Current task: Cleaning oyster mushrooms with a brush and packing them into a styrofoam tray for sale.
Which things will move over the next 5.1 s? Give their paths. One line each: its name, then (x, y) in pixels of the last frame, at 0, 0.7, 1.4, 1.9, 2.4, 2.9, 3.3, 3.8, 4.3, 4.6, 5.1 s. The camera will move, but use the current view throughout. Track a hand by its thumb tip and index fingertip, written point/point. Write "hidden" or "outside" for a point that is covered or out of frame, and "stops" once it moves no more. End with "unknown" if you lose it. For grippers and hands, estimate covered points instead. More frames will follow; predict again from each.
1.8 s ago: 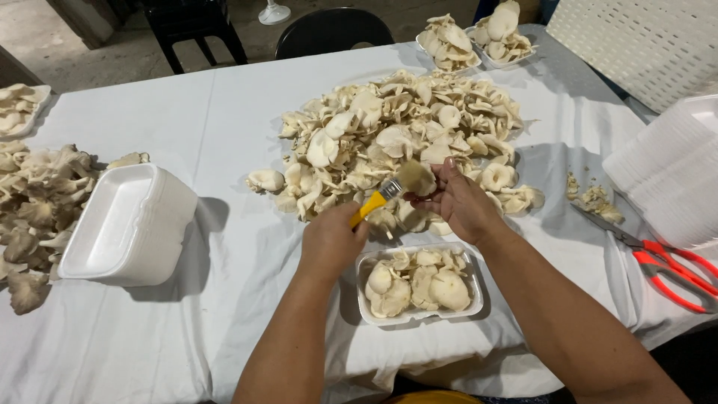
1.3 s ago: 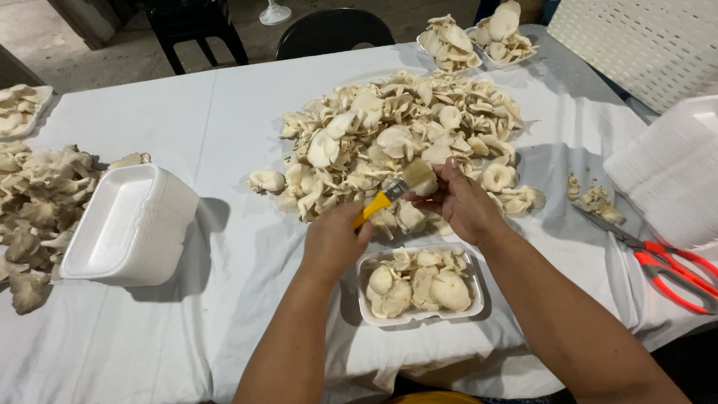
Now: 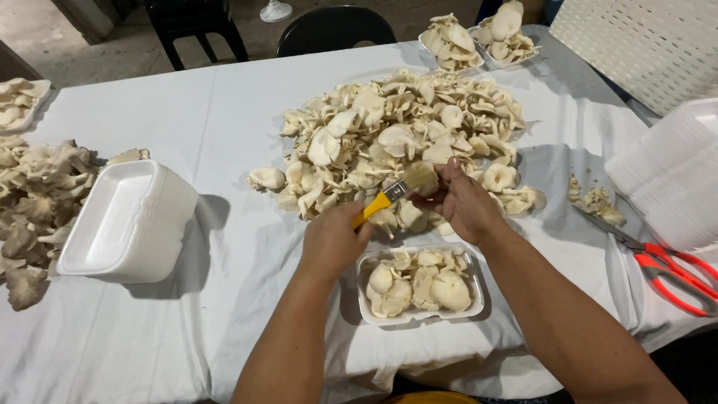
yellow-handled brush: (387, 198) (394, 208) (378, 191) (395, 208) (377, 190) (379, 193) (370, 192) (387, 200) (386, 201) (378, 197) (389, 204)
round oyster mushroom: (422, 178) (421, 178) (422, 180) (420, 178) (422, 180) (423, 179) (421, 180) (423, 178) (427, 175) (435, 167) (425, 174)
right hand: (456, 159)/(418, 170) (457, 163)/(423, 169) (456, 159)/(418, 169) (459, 162)/(421, 170) (456, 160)/(419, 170) (457, 160)/(420, 167) (458, 159)/(419, 167) (459, 158)/(418, 167) (461, 158)/(425, 164) (471, 154)/(434, 156) (461, 160)/(424, 165)

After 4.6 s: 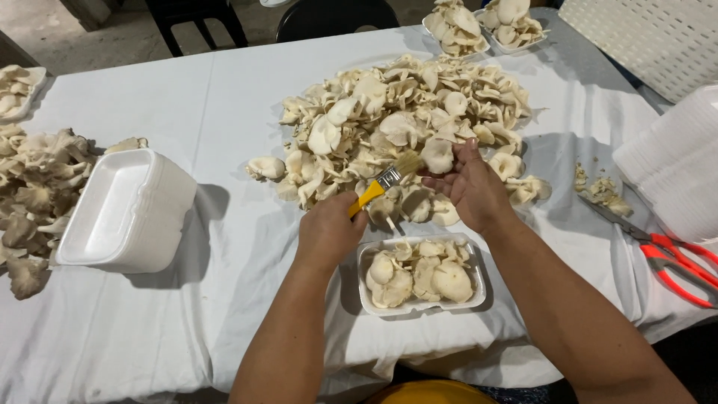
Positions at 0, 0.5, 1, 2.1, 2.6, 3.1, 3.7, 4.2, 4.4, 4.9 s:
round oyster mushroom: (438, 156) (428, 163) (430, 161) (430, 162) (439, 153) (433, 157) (430, 160) (440, 153) (435, 158) (425, 165)
right hand: (475, 142)/(437, 144) (465, 148)/(427, 153) (467, 147)/(429, 153) (467, 149)/(428, 154) (474, 143)/(440, 141) (467, 147)/(434, 145) (466, 148)/(430, 148) (478, 141)/(441, 138) (471, 145)/(434, 145) (461, 148)/(423, 152)

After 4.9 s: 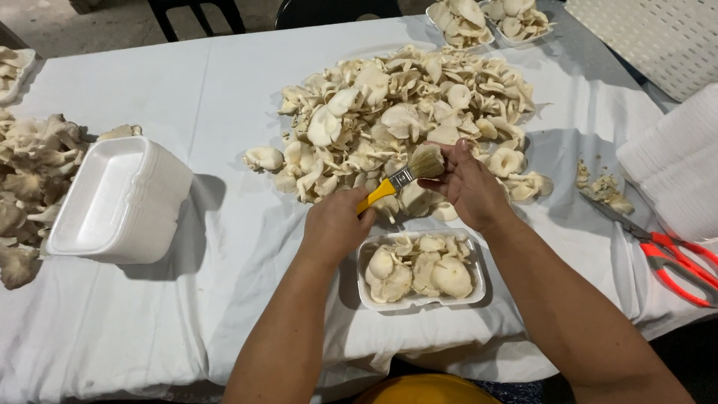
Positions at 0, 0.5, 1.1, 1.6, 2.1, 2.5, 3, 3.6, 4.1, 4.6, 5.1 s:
round oyster mushroom: (427, 158) (432, 155) (439, 149) (432, 156) (442, 146) (432, 158) (427, 163) (436, 153) (437, 153) (434, 154) (441, 149)
right hand: (465, 142)/(425, 145) (470, 142)/(432, 142) (475, 140)/(438, 136) (470, 144)/(433, 141) (479, 137)/(446, 130) (469, 144)/(431, 144) (463, 144)/(421, 146) (472, 140)/(435, 137) (472, 140)/(436, 138) (471, 143)/(433, 145) (474, 140)/(442, 140)

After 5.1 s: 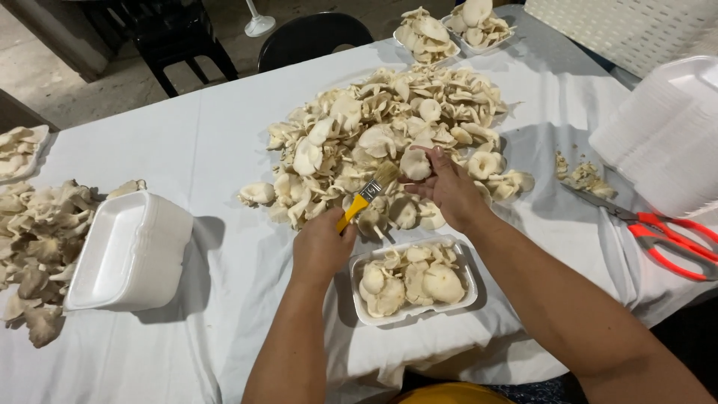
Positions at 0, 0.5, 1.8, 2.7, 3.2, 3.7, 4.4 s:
round oyster mushroom: (415, 164) (417, 169) (381, 278) (379, 276) stops
right hand: (442, 153)/(416, 155) (409, 174)/(409, 164) (380, 279)/(379, 259) (377, 265)/(382, 260) (377, 265)/(380, 257) (394, 257)/(397, 249) (512, 108)/(510, 111)

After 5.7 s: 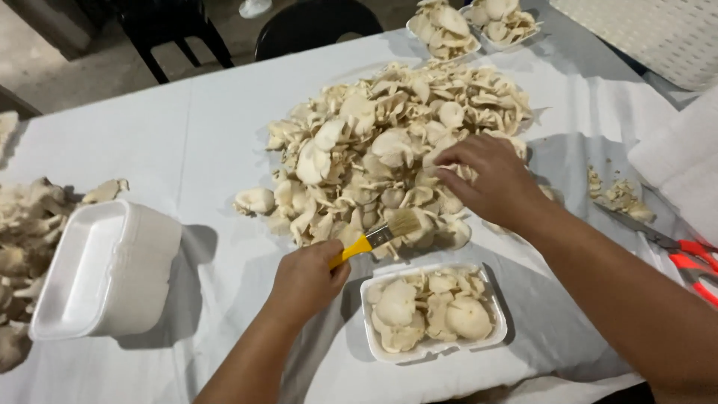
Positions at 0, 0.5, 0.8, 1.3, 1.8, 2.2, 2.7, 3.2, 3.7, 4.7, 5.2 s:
small cream oyster mushroom: hidden hidden hidden hidden hidden (385, 150) (432, 185) (421, 206) (416, 218) (423, 205) (419, 224)
right hand: (436, 176)/(439, 164) (362, 182)/(366, 179) (354, 192)/(355, 186) (348, 182)/(350, 172) (335, 173)/(340, 167) (395, 154)/(392, 142) (442, 197)/(442, 179) (436, 218)/(433, 203) (430, 226)/(425, 215) (434, 217)/(441, 204) (434, 228)/(429, 221)

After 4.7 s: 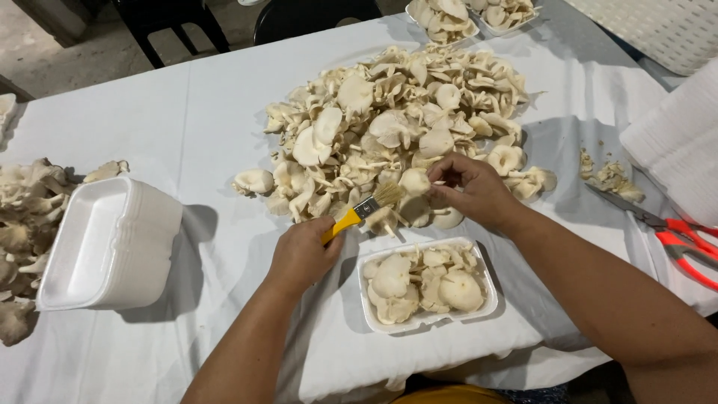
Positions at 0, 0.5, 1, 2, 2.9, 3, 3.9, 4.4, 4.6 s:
yellow-handled brush: (356, 214) (368, 223) stops
small cream oyster mushroom: (415, 181) (412, 198) (416, 187) (415, 209) (422, 186) (421, 186) (420, 188) (427, 178) (420, 186)
right hand: (426, 192)/(433, 179) (426, 202)/(421, 195) (433, 189)/(429, 179) (428, 211)/(419, 203) (439, 184)/(434, 178) (435, 190)/(429, 183) (436, 191)/(430, 185) (446, 182)/(441, 175) (438, 195)/(432, 189)

